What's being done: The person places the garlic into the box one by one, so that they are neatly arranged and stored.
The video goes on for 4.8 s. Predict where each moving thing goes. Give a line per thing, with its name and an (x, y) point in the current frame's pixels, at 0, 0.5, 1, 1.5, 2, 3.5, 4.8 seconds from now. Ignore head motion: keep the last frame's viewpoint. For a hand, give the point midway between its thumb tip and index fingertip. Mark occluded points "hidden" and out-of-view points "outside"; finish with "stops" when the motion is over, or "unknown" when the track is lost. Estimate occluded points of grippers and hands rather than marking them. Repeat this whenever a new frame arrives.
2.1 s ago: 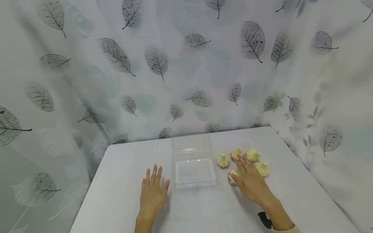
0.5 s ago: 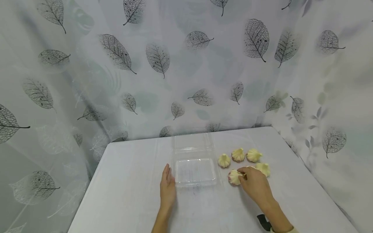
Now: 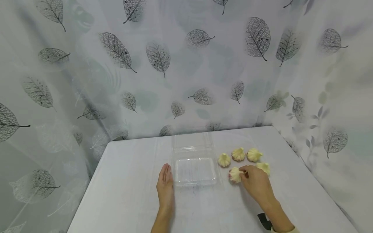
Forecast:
purple-tinged garlic bulb: (235, 175) (235, 169) (230, 164) (223, 160) (217, 157) (208, 158) (208, 161)
right hand: (242, 173) (242, 167) (238, 162) (231, 157) (224, 154) (214, 154) (217, 152)

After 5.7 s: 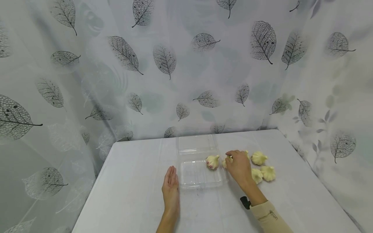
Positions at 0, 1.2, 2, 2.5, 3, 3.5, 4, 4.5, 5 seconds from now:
small pale garlic bulb: (226, 163) (228, 160) (227, 155) (222, 155) (216, 155) (209, 157) (204, 159) (201, 161) (200, 164)
right hand: (229, 156) (232, 154) (232, 150) (228, 149) (219, 150) (212, 153) (208, 155) (205, 157) (204, 160)

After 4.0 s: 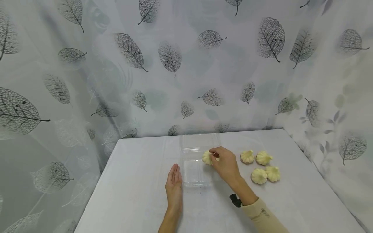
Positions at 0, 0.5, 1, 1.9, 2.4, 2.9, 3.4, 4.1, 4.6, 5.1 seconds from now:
small pale garlic bulb: (208, 158) (205, 160) (204, 163) stops
right hand: (212, 154) (210, 156) (208, 159) (212, 159) (221, 159) (235, 162) (249, 167) (263, 175) (264, 175) (261, 170)

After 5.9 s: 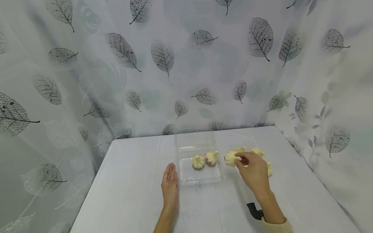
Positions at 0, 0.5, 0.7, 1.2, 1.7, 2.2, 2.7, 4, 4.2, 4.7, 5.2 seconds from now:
pale garlic bulb: (231, 159) (218, 159) (215, 161) (209, 164) (204, 167) (199, 169) (196, 169) (188, 167) (187, 166) (185, 164) (184, 161)
right hand: (238, 159) (224, 160) (221, 161) (215, 163) (209, 166) (203, 168) (201, 167) (192, 164) (190, 163) (188, 160) (187, 159)

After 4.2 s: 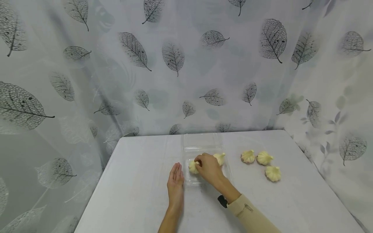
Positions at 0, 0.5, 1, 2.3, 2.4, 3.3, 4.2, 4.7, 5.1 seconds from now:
right hand: (197, 164) (195, 161) (194, 159) (198, 158) (199, 158) (220, 157) (249, 159) (264, 161) (270, 163)

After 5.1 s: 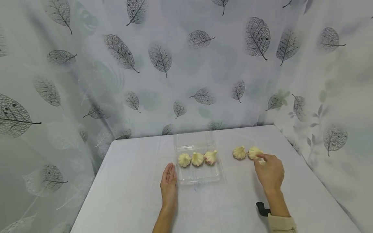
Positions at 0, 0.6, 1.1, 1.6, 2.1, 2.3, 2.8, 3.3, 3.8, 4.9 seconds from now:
pale garlic bulb: (262, 162) (262, 162) (262, 166) (260, 164) (253, 160) (251, 159) (246, 159) (239, 159) (231, 159) (219, 161)
right hand: (259, 158) (269, 159) (268, 161) (268, 159) (261, 156) (258, 156) (253, 154) (245, 155) (237, 155) (224, 157)

